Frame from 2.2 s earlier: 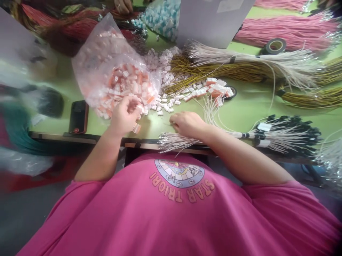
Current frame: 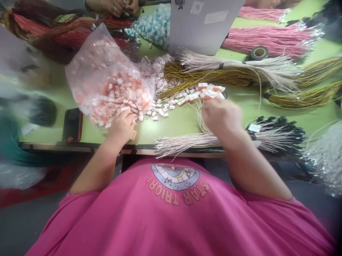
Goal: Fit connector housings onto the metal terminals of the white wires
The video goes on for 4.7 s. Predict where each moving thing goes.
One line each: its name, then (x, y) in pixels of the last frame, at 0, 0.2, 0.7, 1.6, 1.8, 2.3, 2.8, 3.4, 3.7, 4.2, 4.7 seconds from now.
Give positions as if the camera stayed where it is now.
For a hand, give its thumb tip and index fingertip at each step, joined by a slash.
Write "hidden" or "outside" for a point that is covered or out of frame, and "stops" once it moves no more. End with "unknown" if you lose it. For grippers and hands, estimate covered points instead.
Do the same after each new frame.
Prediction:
white and orange connector housing: hidden (133, 119) (160, 122) (164, 125) (166, 128) hidden hidden hidden hidden hidden hidden
white and orange connector housing: hidden hidden hidden hidden hidden hidden (144, 120) (166, 124) (166, 125) (167, 127) hidden
left hand: (134, 122)/(138, 116) (136, 122)/(138, 117) (164, 129)/(162, 121) (169, 128)/(168, 124) (171, 130)/(170, 126) (143, 124)/(147, 119) (147, 124)/(147, 120) (169, 126)/(168, 121) (170, 128)/(170, 123) (171, 130)/(172, 124) (148, 140)/(151, 135)
right hand: (204, 109)/(204, 113) (175, 138)/(175, 143) (179, 130)/(175, 131) (173, 126)/(172, 130) (172, 127)/(171, 131) (210, 102)/(208, 105) (175, 134)/(174, 137) (177, 125)/(175, 128) (176, 126)/(174, 129) (175, 126)/(174, 129) (180, 130)/(180, 134)

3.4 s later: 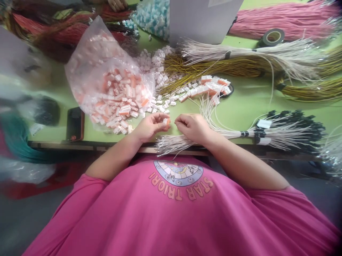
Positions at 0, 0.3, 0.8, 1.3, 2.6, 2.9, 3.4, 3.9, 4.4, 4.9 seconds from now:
white and orange connector housing: hidden hidden hidden hidden (164, 124) (164, 124) (167, 125) (193, 115) (228, 101) (228, 101)
white and orange connector housing: hidden hidden hidden hidden hidden hidden hidden hidden (151, 123) (165, 124)
left hand: (170, 124)/(169, 118) (171, 126)/(171, 121) (171, 128)/(172, 122) (149, 138)/(152, 133) (169, 126)/(169, 121) (169, 126)/(168, 120) (172, 129)/(172, 122) (136, 136)/(139, 127) (150, 118)/(156, 118) (168, 124)/(167, 120)
right hand: (178, 123)/(176, 126) (177, 124)/(175, 126) (175, 123)/(175, 126) (181, 128)/(181, 132) (175, 123)/(174, 128) (174, 124)/(173, 129) (171, 124)/(171, 129) (217, 105)/(219, 109) (179, 131)/(177, 134) (176, 126)/(175, 127)

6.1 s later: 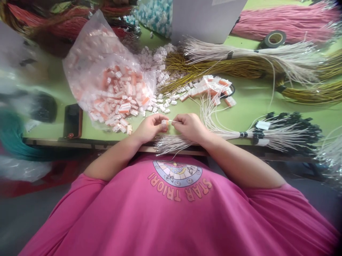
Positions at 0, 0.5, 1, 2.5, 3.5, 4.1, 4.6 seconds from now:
white and orange connector housing: (165, 124) (168, 125) hidden (177, 104) stops
white wire with metal terminal: (174, 122) (174, 121) hidden (189, 106) (189, 106) (189, 106) hidden
left hand: (170, 125)/(168, 121) (171, 128)/(171, 122) (140, 127)/(142, 119) (173, 124)/(173, 121) (165, 124)/(166, 119) (135, 113)/(135, 113) (167, 124)/(166, 117)
right hand: (175, 123)/(174, 127) (172, 123)/(172, 129) (204, 98)/(200, 104) (173, 123)/(173, 125) (178, 119)/(177, 123) (174, 136)/(175, 141) (174, 126)/(174, 129)

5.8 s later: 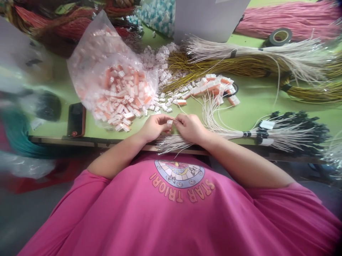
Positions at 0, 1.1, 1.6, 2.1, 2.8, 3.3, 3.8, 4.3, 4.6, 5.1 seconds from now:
white and orange connector housing: hidden (161, 119) (166, 121) (169, 125) hidden hidden hidden hidden hidden hidden
white and orange connector housing: hidden hidden hidden hidden hidden hidden (158, 115) (167, 121) stops
left hand: (174, 126)/(174, 121) (164, 122)/(161, 119) (170, 125)/(168, 118) (175, 130)/(173, 124) (136, 132)/(123, 113) (146, 124)/(145, 117) (160, 119)/(160, 114) (169, 121)/(170, 116) (171, 122)/(171, 118) (172, 123)/(171, 120)
right hand: (175, 122)/(176, 127) (177, 123)/(174, 126) (178, 122)/(175, 124) (175, 125)/(175, 128) (203, 101)/(207, 99) (178, 133)/(176, 136) (177, 127)/(176, 129) (180, 120)/(181, 123) stops

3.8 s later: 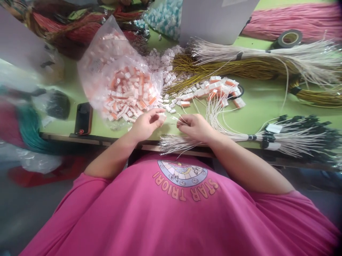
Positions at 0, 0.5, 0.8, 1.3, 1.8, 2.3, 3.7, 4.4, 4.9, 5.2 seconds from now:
white and orange connector housing: (161, 115) (171, 122) (172, 124) (171, 122) (170, 122) (170, 122) hidden hidden hidden hidden
white and orange connector housing: hidden hidden hidden hidden hidden hidden (170, 118) (174, 120) (176, 123) (175, 123)
small bunch of white wires: (181, 120) (184, 117) (184, 119) (183, 119) (181, 119) (181, 120) (192, 110) (183, 116) stops
left hand: (163, 120)/(163, 114) (173, 122)/(173, 117) (174, 123)/(174, 119) (175, 123)/(174, 121) (174, 123)/(173, 119) (175, 123)/(174, 119) (169, 115)/(172, 107) (179, 122)/(178, 119) (181, 125)/(181, 120) (180, 125)/(179, 121)
right hand: (180, 128)/(179, 130) (183, 121)/(184, 124) (182, 121)/(184, 127) (182, 122)/(184, 126) (181, 122)/(182, 127) (181, 122)/(182, 126) (185, 115)/(185, 120) (181, 119)/(187, 127) (182, 120)/(185, 126) (180, 121)/(183, 125)

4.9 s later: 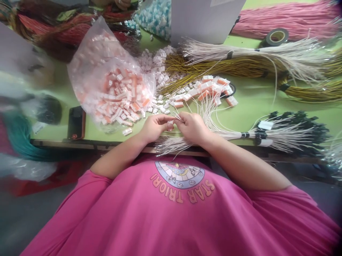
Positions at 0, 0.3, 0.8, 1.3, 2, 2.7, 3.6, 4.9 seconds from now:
white and orange connector housing: (170, 124) (169, 125) (182, 101) hidden hidden hidden hidden hidden
white and orange connector housing: hidden hidden hidden (154, 113) (168, 119) (170, 120) hidden hidden
small bunch of white wires: (178, 117) (176, 118) (195, 111) (182, 112) (181, 117) (179, 114) (175, 120) (175, 120)
left hand: (176, 126)/(176, 121) (174, 126)/(174, 122) (136, 120)/(138, 116) (155, 118)/(155, 113) (171, 120)/(172, 115) (172, 123)/(174, 116) (163, 119)/(165, 121) (173, 128)/(173, 120)
right hand: (177, 121)/(179, 126) (175, 122)/(178, 126) (195, 101)/(191, 103) (183, 112)/(181, 114) (177, 119)/(178, 124) (177, 117)/(179, 122) (179, 124)/(178, 125) (174, 121)/(175, 125)

